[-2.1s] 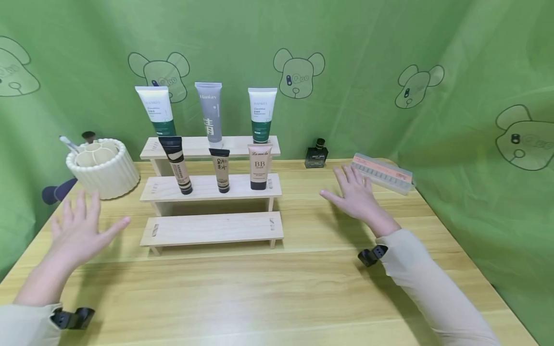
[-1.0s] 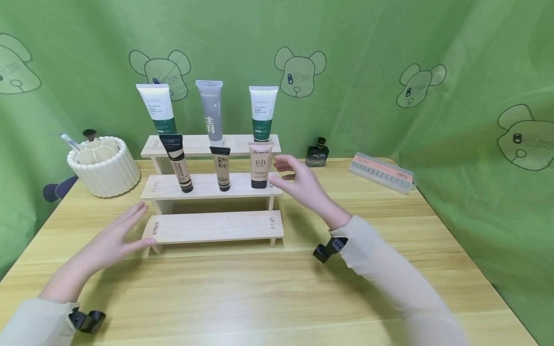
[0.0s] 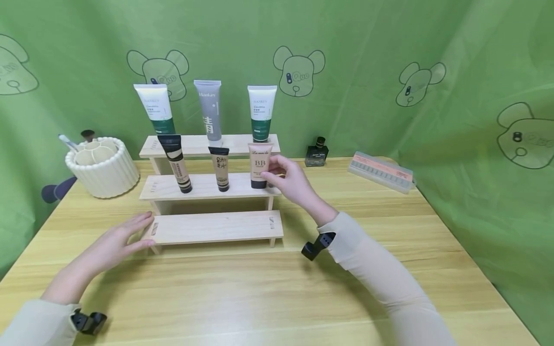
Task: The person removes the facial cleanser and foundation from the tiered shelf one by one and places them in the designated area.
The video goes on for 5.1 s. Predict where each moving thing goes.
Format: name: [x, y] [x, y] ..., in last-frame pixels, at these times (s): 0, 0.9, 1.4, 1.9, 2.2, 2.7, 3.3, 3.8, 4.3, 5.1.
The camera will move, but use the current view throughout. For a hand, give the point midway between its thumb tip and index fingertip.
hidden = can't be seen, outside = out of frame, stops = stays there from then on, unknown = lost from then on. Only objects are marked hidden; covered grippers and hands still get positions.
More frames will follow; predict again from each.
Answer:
pink BB cream tube: [259, 165] [305, 165] [307, 182] [304, 191] stops
right hand: [277, 169] [321, 170] [322, 183] [320, 189] [321, 190] [324, 191] [330, 177] [310, 162] [271, 169] [239, 173]

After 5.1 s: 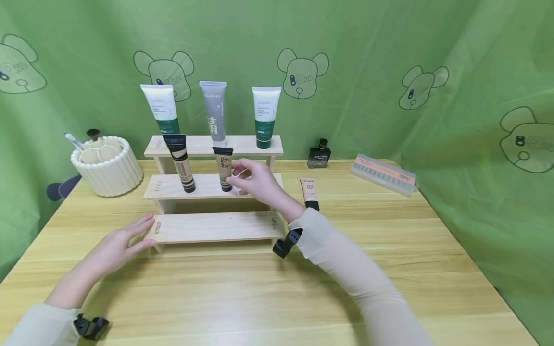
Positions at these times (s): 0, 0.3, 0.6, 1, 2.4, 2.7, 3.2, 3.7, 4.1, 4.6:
small tan foundation tube: [224, 169] [224, 169] [224, 169] [229, 170] [334, 167] [343, 173] [344, 186] [338, 193] stops
right hand: [243, 174] [241, 175] [241, 174] [245, 174] [345, 173] [357, 177] [358, 188] [352, 194] stops

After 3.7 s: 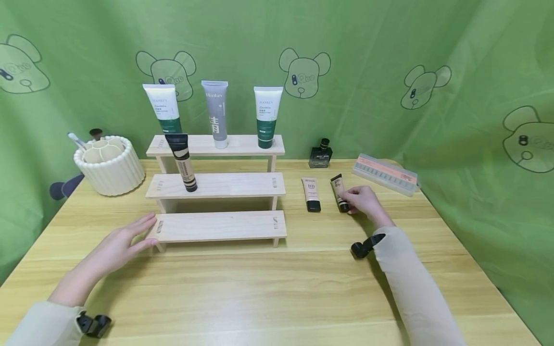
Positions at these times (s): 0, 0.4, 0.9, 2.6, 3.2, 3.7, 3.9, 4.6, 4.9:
right hand: [354, 194] [351, 194] [353, 194] [330, 161] [280, 171] [239, 176] [221, 176] [204, 174] [204, 175]

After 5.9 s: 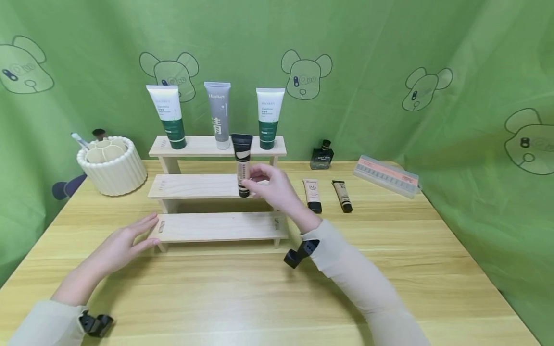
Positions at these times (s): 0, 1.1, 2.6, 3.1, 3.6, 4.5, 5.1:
black and beige foundation tube: [243, 166] [352, 171] [370, 199] stops
right hand: [259, 178] [363, 180] [386, 202] [388, 201] [384, 180] [307, 123] [291, 106]

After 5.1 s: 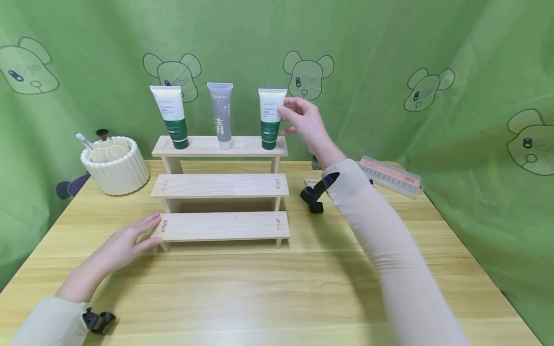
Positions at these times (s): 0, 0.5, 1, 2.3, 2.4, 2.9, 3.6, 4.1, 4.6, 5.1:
white and green facial cleanser tube: [271, 118] [272, 118] [289, 125] [318, 232] [320, 236] [324, 245] [325, 249] stops
right hand: [292, 107] [293, 108] [312, 116] [335, 214] [336, 218] [340, 224] [339, 226] [341, 224] [341, 197] [313, 166]

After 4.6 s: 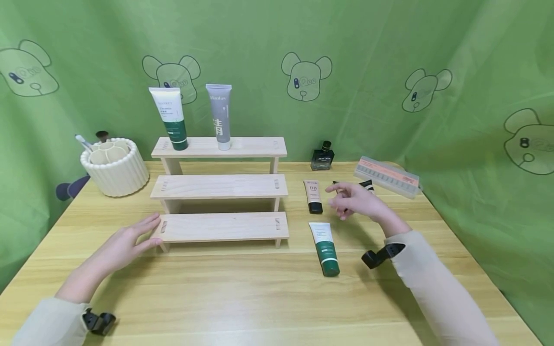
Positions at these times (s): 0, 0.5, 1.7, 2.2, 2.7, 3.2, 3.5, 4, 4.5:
lavender-gray facial cleanser tube: [221, 116] [221, 116] [221, 117] [221, 117] [226, 121] [254, 142] [278, 158] [314, 178] [341, 212]
right hand: [340, 197] [311, 166] [242, 127] [239, 124] [244, 129] [270, 148] [293, 164] [329, 185] [357, 213]

